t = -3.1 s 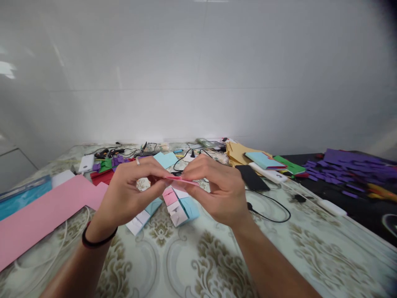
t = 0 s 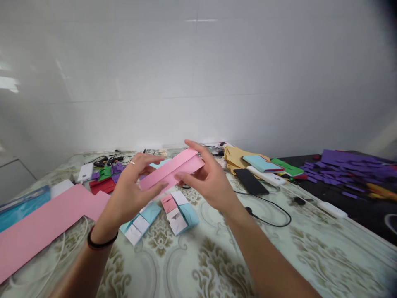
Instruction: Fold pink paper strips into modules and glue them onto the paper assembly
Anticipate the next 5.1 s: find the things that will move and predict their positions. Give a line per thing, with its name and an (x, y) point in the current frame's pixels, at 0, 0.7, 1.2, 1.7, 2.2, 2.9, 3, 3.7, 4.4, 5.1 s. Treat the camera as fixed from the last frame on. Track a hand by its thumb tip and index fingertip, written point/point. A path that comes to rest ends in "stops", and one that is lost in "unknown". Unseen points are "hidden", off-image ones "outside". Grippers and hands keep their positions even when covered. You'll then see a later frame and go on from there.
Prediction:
folded pink paper strip: (172, 171) (164, 181) (166, 202) (169, 185) (169, 188) (173, 193) (174, 194) (177, 200) (174, 200) (172, 207)
left hand: (166, 181)/(167, 162) (160, 173)/(159, 183) (166, 191)/(160, 201) (171, 181)/(169, 195) (173, 183)/(170, 198) (178, 187)/(175, 199) (178, 188)/(177, 198) (181, 194)/(177, 206) (180, 191)/(177, 202) (174, 180)/(175, 183)
right hand: (176, 174)/(183, 142) (174, 194)/(160, 179) (177, 209)/(173, 206) (170, 192)/(170, 167) (169, 184)/(167, 176) (175, 173)/(175, 180) (177, 170)/(179, 182) (176, 176)/(179, 182) (175, 175)/(180, 183) (169, 183)/(180, 193)

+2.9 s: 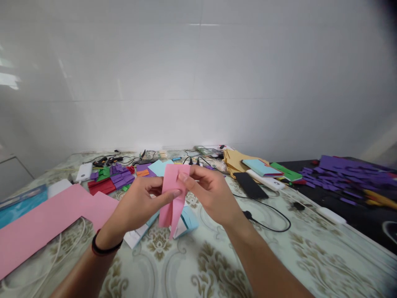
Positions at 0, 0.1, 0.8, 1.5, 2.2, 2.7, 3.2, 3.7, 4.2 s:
folded pink paper strip: (174, 196) (175, 198) (178, 203) (175, 204) (173, 211) (165, 197) (163, 187) (159, 181) (149, 173)
left hand: (180, 190)/(176, 202) (179, 191)/(177, 201) (182, 197)/(178, 209) (182, 195)/(177, 206) (175, 183)/(176, 186) (156, 168)/(157, 172) (169, 177)/(170, 184) (167, 178)/(167, 187) (154, 169)/(153, 179)
right hand: (177, 176)/(176, 183) (179, 173)/(181, 185) (178, 179)/(181, 185) (177, 178)/(181, 186) (171, 186)/(181, 196) (166, 192)/(173, 201) (165, 189)/(171, 193) (166, 189)/(172, 196) (164, 194)/(172, 194)

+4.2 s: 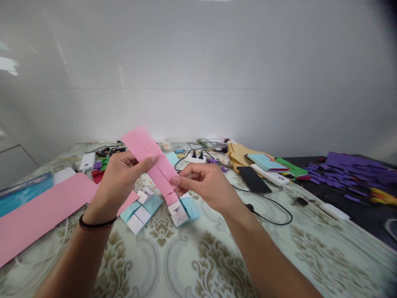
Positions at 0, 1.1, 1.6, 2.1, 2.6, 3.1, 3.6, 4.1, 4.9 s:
folded pink paper strip: (153, 161) (172, 184) (177, 195) (177, 196) (178, 199) (176, 198) (177, 195) (174, 193) (171, 182)
left hand: (157, 157)/(156, 168) (179, 173)/(183, 174) (179, 173)/(180, 184) (180, 176)/(176, 191) (181, 177)/(179, 192) (180, 179)/(175, 191) (178, 175)/(172, 191) (176, 174)/(172, 187) (175, 173)/(175, 182)
right hand: (168, 183)/(176, 184) (172, 174)/(181, 182) (177, 167)/(183, 177) (177, 168)/(184, 178) (179, 167)/(187, 181) (182, 163)/(189, 176) (177, 167)/(188, 179) (180, 162)/(184, 173) (176, 170)/(183, 180)

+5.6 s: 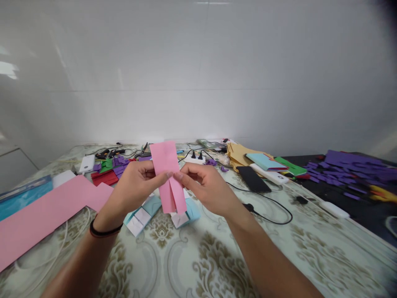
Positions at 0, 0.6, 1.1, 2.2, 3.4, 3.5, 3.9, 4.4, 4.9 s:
folded pink paper strip: (169, 177) (167, 169) (162, 162) (170, 182) (167, 183) (172, 185) (168, 184) (157, 176) (177, 186)
left hand: (173, 172)/(174, 179) (175, 172)/(177, 175) (170, 166)/(172, 167) (166, 168)/(163, 165) (164, 173)/(164, 177) (170, 176)/(171, 180) (172, 180)/(178, 182) (160, 168)/(160, 170) (173, 183)/(175, 186)
right hand: (173, 172)/(184, 186) (173, 172)/(184, 187) (171, 177)/(184, 192) (179, 173)/(182, 178) (189, 168)/(189, 168) (183, 173)/(182, 175) (183, 182)/(183, 185) (200, 167)/(200, 165) (184, 183)/(185, 187)

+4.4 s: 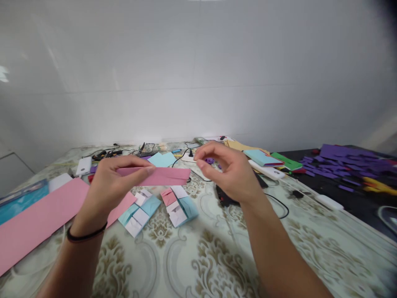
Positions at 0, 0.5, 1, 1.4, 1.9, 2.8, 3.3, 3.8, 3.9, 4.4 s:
folded pink paper strip: (152, 176) (172, 185) (193, 173) (164, 168) (161, 175) (161, 230) (162, 233) (157, 228) (157, 230) (160, 234)
left hand: (155, 168)/(154, 170) (168, 182)/(170, 186) (140, 168)/(141, 172) (171, 166)/(172, 175) (165, 167)/(168, 173) (169, 233)/(166, 241) (170, 237)/(163, 248) (164, 229)/(159, 240) (165, 230)/(158, 243) (168, 234)/(158, 248)
right hand: (195, 165)/(194, 164) (180, 182)/(180, 186) (200, 164)/(202, 167) (179, 161)/(181, 167) (174, 196)/(158, 198) (171, 239)/(178, 235) (171, 238)/(176, 225) (171, 236)/(176, 244) (170, 239)/(178, 245) (172, 231)/(178, 238)

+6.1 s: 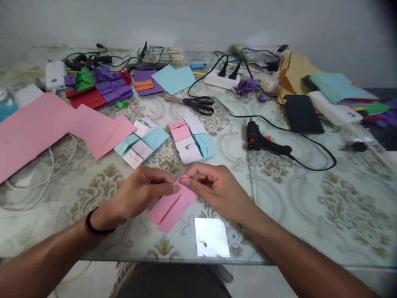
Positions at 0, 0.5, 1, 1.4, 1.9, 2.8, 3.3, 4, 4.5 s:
folded pink paper strip: (173, 204) (172, 200) (167, 192) (168, 187) (169, 189) (173, 204) (174, 201) (170, 204) (177, 191)
left hand: (178, 186)/(171, 197) (180, 186)/(161, 197) unknown
right hand: (179, 178)/(187, 188) (179, 178)/(183, 185) (182, 173)/(186, 180) (177, 182)/(187, 187) (186, 171)/(191, 186) (179, 179)/(181, 185) (178, 181)/(185, 186) (186, 187)/(189, 186) (185, 177)/(189, 180)

